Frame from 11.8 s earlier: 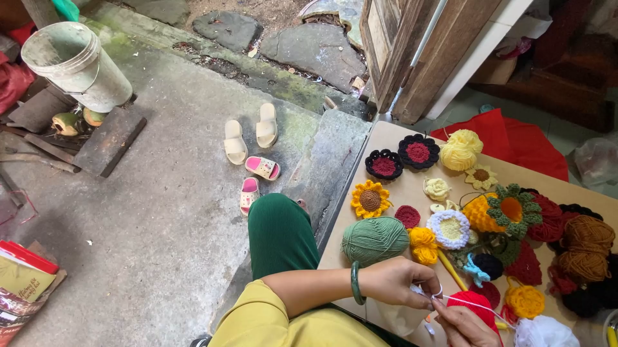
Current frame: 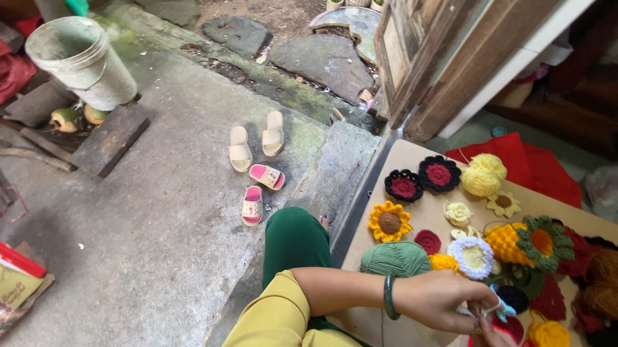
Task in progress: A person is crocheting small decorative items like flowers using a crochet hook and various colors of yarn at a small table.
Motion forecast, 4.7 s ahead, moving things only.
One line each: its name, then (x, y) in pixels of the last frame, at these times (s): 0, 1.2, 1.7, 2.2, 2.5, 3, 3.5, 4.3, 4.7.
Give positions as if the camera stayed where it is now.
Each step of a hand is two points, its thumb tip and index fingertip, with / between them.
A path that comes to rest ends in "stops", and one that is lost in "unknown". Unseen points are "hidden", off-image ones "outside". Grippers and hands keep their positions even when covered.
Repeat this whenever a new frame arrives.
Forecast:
white crochet piece: (442, 331) (456, 320) (451, 319) (480, 302) (476, 293) (468, 321) (462, 312) (474, 325) (462, 330)
yellow-handled crochet hook: hidden (505, 321) (491, 317) (485, 330) (482, 337) (501, 315) (492, 316) (499, 324) (505, 335)
left hand: (474, 322)/(497, 309) (478, 304)/(501, 288) (472, 310)/(495, 295) (483, 305)/(507, 290) (487, 298)/(499, 272) (487, 313)/(498, 277) (477, 310)/(498, 292) (491, 320)/(515, 290) (477, 319)/(506, 297)
right hand: (475, 339)/(476, 306) (506, 330)/(497, 303) outside/(492, 317) (492, 337)/(491, 302) (488, 321)/(493, 296) (496, 327)/(502, 305) outside/(495, 314) (495, 336)/(501, 310) (501, 342)/(502, 325)

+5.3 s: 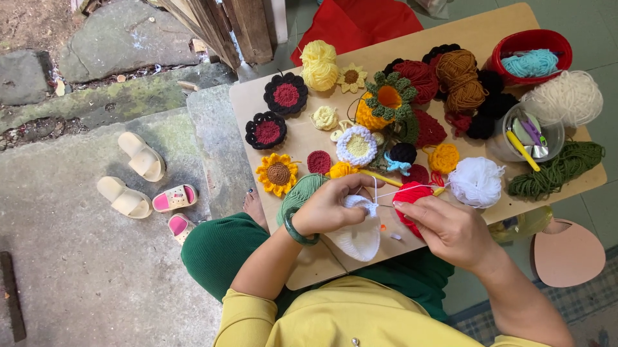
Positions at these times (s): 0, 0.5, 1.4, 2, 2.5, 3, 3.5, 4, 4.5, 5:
white crochet piece: (357, 230) (363, 228) (366, 230) (375, 223) (371, 220) (371, 217) (369, 215) (368, 217) (366, 217) (372, 188)
yellow-handled crochet hook: (392, 206) (391, 215) (391, 220) (399, 209) (394, 204) (397, 200) (396, 197) stops
left hand: (364, 213)/(378, 185) (370, 215)/(373, 201) (382, 218)/(377, 215) (382, 215)/(378, 205) (375, 198)/(379, 180) (374, 195)/(380, 175) (374, 193)/(378, 173) (374, 195)/(378, 175) (373, 199)/(376, 182) (375, 192)/(377, 180)
right hand: (413, 215)/(398, 209) (395, 219)/(381, 199) (399, 223)/(386, 204) (399, 211)/(389, 192) (397, 207)/(384, 190) (398, 202)/(382, 186) (406, 203)/(384, 188) (405, 200)/(382, 184) (412, 211)/(386, 194) (387, 205)/(376, 183)

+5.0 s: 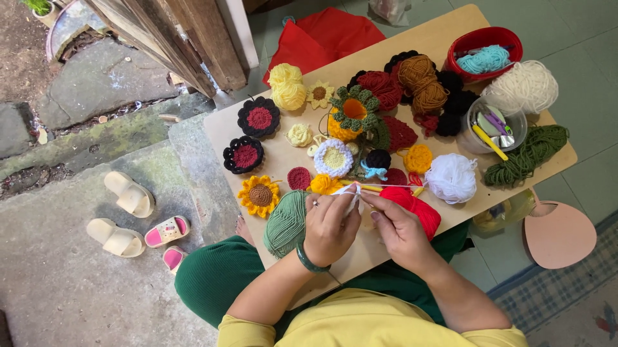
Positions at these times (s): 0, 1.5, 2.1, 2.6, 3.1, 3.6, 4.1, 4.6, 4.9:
white crochet piece: (351, 200) (355, 199) (355, 225) (351, 232) (361, 238) (357, 233) (354, 230) (357, 206) (358, 197)
left hand: (355, 204)/(355, 192) (361, 208)/(366, 195) (360, 213)/(361, 189) (355, 218)/(361, 197) (364, 220)/(369, 199) (359, 213)/(362, 191) (359, 210)/(360, 193) (360, 207)/(362, 194) (360, 200)/(361, 187)
right hand: (370, 215)/(356, 196) (381, 212)/(366, 189) (381, 210)/(376, 196) (391, 213)/(381, 209) (388, 220)/(371, 203) (381, 218)/(365, 203) (397, 219)/(367, 206) (392, 217)/(365, 203) (377, 211)/(360, 191)

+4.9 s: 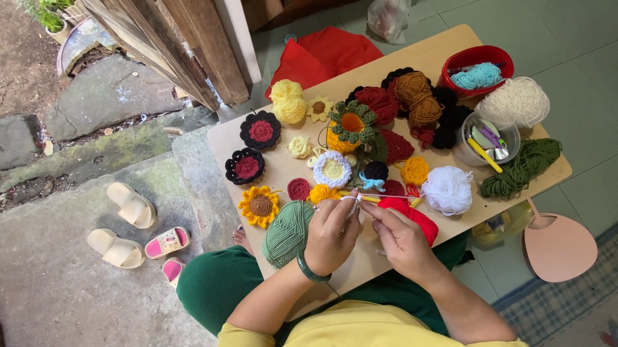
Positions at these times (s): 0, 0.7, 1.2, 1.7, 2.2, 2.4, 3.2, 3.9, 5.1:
white crochet piece: (353, 208) (351, 226) (352, 211) (352, 234) (344, 242) (356, 246) (349, 243) (355, 221) (350, 228)
yellow-handled crochet hook: (369, 210) (382, 213) (374, 218) (373, 212) (374, 221) (384, 227) (375, 218) (364, 210) (374, 221)
left hand: (355, 211)/(356, 199) (352, 212)/(349, 187) (354, 212)/(359, 199) (355, 218)/(355, 198) (349, 228)/(356, 212) (355, 229)/(362, 214) (351, 216)/(357, 200) (353, 213)/(357, 204) (352, 217)/(355, 198)
right hand: (372, 222)/(356, 202) (381, 219)/(360, 206) (378, 221)/(363, 206) (374, 218)/(372, 202) (391, 228)/(380, 226) (387, 228)/(371, 213) (379, 224)/(360, 210) (381, 225)/(359, 210) (377, 224)/(355, 203)

